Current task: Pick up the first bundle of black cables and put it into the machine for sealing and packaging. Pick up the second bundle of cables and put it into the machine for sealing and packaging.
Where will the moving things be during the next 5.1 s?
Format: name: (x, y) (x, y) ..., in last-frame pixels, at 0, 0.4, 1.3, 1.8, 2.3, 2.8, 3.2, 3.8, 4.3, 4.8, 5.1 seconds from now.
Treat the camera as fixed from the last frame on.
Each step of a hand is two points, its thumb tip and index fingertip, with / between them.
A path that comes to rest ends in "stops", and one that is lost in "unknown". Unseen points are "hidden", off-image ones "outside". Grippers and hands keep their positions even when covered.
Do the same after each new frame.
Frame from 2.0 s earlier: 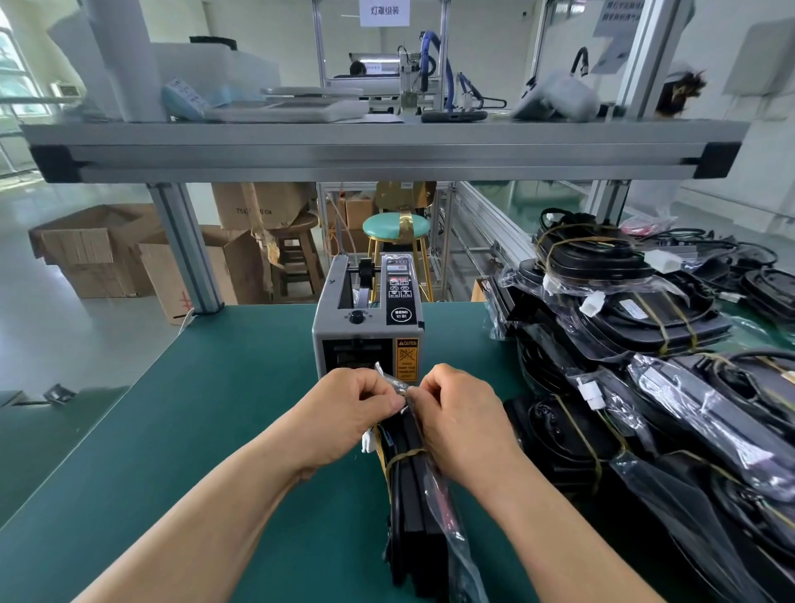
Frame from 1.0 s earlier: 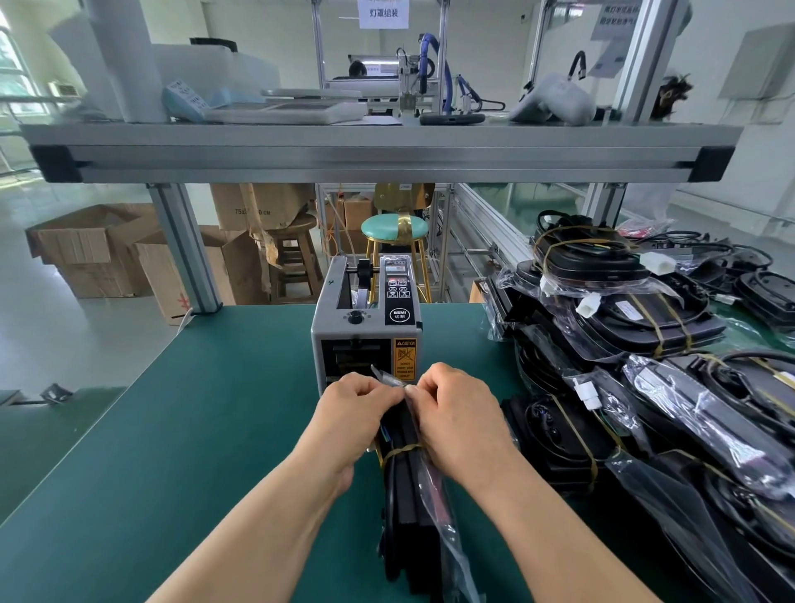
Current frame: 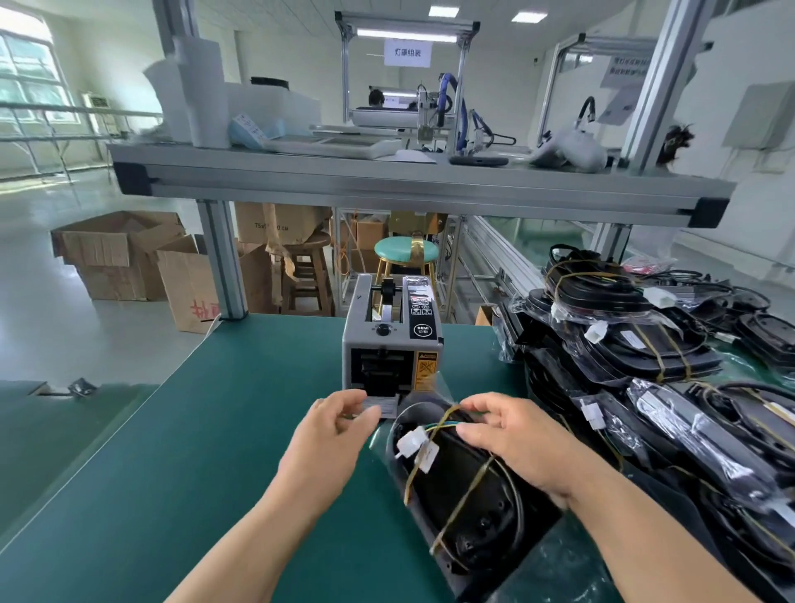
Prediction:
black cable bundle in clear plastic: (466, 497) (370, 497) (285, 327) (318, 331) (305, 329) stops
black cable bundle in clear plastic: (733, 433) (733, 433) (733, 433) (733, 433) (733, 433) (733, 433) (733, 433) (739, 428) (477, 468) (450, 473) (455, 476)
left hand: (373, 405)/(372, 391) (301, 452)/(319, 452) (257, 310)/(260, 338) (285, 307)/(270, 329) (357, 407)/(359, 388) (602, 438)/(599, 427) (729, 368)/(674, 348) (676, 400)/(676, 418) (429, 504)/(440, 478) (430, 404)/(405, 368) (425, 399)/(425, 347)
right hand: (454, 433)/(451, 411) (360, 440)/(349, 426) (270, 341)/(284, 304) (268, 370)/(270, 330) (365, 424)/(359, 384) (665, 508)/(672, 453) outside outside (506, 477)/(501, 390) (436, 503)/(438, 418) (447, 519)/(452, 413)

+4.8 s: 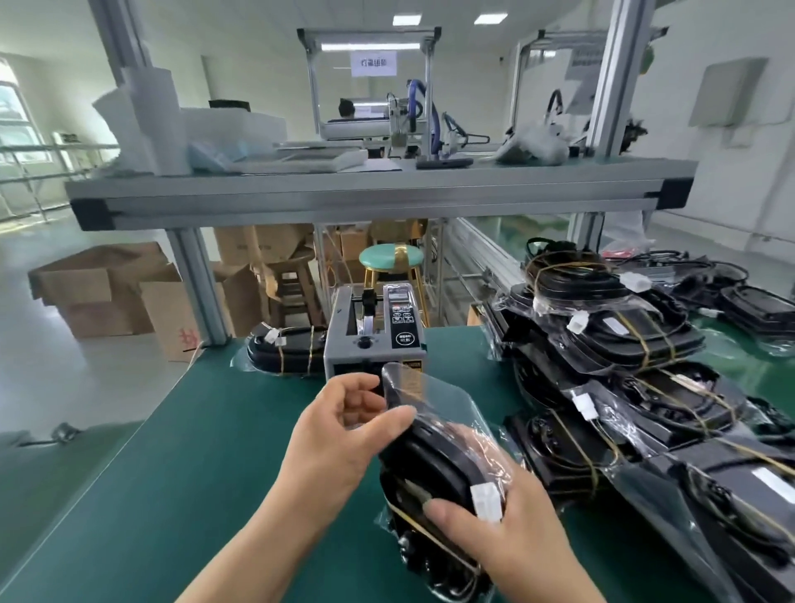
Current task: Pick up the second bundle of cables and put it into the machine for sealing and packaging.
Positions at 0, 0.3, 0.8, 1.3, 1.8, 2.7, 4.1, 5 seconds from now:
black cable bundle in clear plastic: (441, 485) (447, 487) (462, 473) (459, 472) (454, 473) (448, 473) (447, 478) (448, 500)
left hand: (411, 418)/(385, 382) (407, 412)/(404, 357) (354, 386)/(357, 392) (371, 380)/(363, 387) (388, 402)/(373, 411) (431, 420)/(424, 436) (403, 429)/(396, 398) (425, 487)/(428, 445)
right hand: (424, 521)/(419, 432) (438, 536)/(435, 424) (430, 506)/(457, 415) (426, 505)/(456, 413) (424, 511)/(449, 418) (416, 516)/(441, 417) (436, 538)/(449, 430) (426, 551)/(436, 439)

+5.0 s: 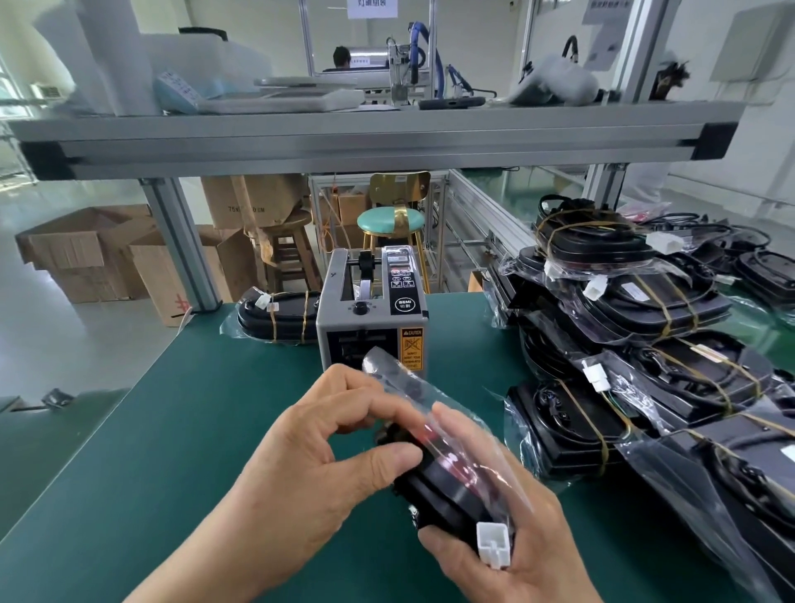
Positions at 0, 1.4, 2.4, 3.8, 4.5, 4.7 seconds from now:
black cable bundle in clear plastic: (450, 479) (448, 498) (458, 482) (471, 504) (456, 499) (450, 476)
left hand: (425, 472)/(429, 423) (433, 530)/(423, 436) (465, 521)/(470, 397) (465, 467)/(452, 460) (435, 441)/(421, 456) (407, 395)/(411, 409)
right hand: (425, 534)/(438, 415) (469, 520)/(456, 432) (507, 493)/(477, 447) (499, 493)/(513, 517) (447, 452)/(467, 452) (481, 443)/(492, 459)

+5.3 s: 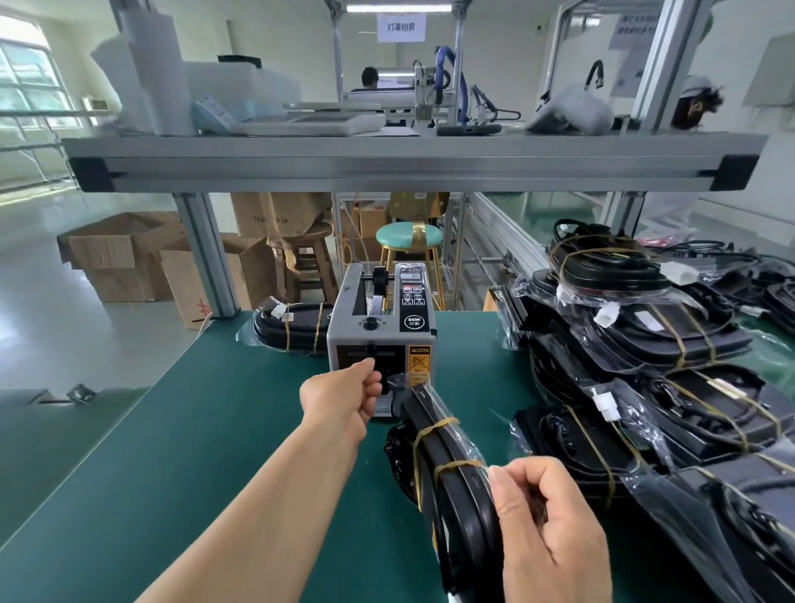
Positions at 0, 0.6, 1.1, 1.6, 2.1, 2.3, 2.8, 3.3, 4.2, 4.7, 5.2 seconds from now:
black cable bundle in clear plastic: (450, 491) (451, 494) (451, 494) (461, 499) (465, 513) (465, 514) (462, 513) (464, 515) (478, 493) (477, 498) (475, 499)
left hand: (372, 360)/(373, 373) (360, 377)/(349, 383) (375, 363)/(369, 367) (443, 442)/(428, 461) (476, 485)/(450, 491) (474, 479)/(444, 480) (467, 477)/(438, 486) (479, 468)/(445, 453) (504, 490)/(464, 465) (372, 361)/(373, 373) (414, 381)/(412, 391)
right hand: (482, 465)/(487, 498) (480, 474)/(485, 495) (483, 479)/(486, 497) (491, 492)/(487, 505) (491, 481)/(483, 498) (491, 486)/(481, 499) (489, 486)/(479, 499) (485, 476)/(485, 498) (449, 359)/(459, 383) (466, 355)/(475, 387) (469, 360)/(475, 389)

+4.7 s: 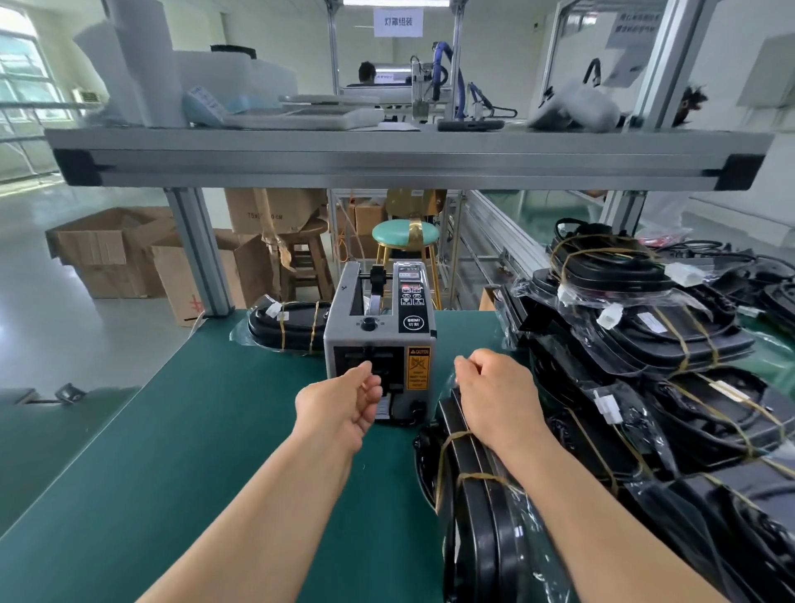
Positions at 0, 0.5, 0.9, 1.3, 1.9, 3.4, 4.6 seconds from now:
black cable bundle in clear plastic: (478, 504) (476, 505) (471, 505) (467, 504) (470, 505) (467, 506) (456, 510)
left hand: (370, 363)/(372, 375) (414, 384)/(412, 395) (451, 391)/(443, 403) (452, 390)/(438, 402) (450, 389)/(437, 402) (453, 382)/(444, 390) (436, 436)/(410, 372)
right hand: (467, 357)/(476, 390) (470, 362)/(476, 392) (460, 365)/(451, 388) (460, 378)/(450, 392) (458, 366)/(449, 388) (457, 365)/(448, 386) (473, 546)/(445, 442)

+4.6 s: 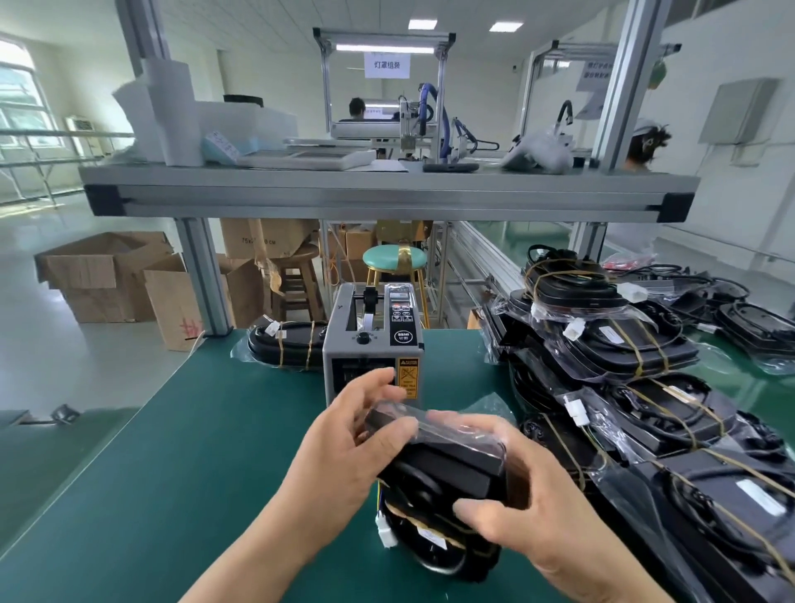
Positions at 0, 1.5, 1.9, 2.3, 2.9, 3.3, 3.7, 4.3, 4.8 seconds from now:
black cable bundle in clear plastic: (441, 485) (471, 458) (471, 461) (469, 464) (446, 479) (436, 486) (428, 484) (423, 484) (421, 485)
left hand: (424, 424)/(402, 374) (361, 388)/(366, 397) (367, 378)/(361, 380) (423, 413)/(418, 430) (442, 428)/(441, 446) (442, 427)/(435, 438) (420, 444)/(409, 453) (389, 456)/(388, 469) (392, 462)/(394, 472)
right hand: (455, 511)/(431, 429) (449, 460)/(469, 405) (452, 487)/(459, 410) (457, 449)/(468, 411) (480, 410)/(480, 434) (470, 419)/(469, 442) (438, 425)/(459, 442) (461, 411)/(454, 458) (421, 449)/(454, 464)

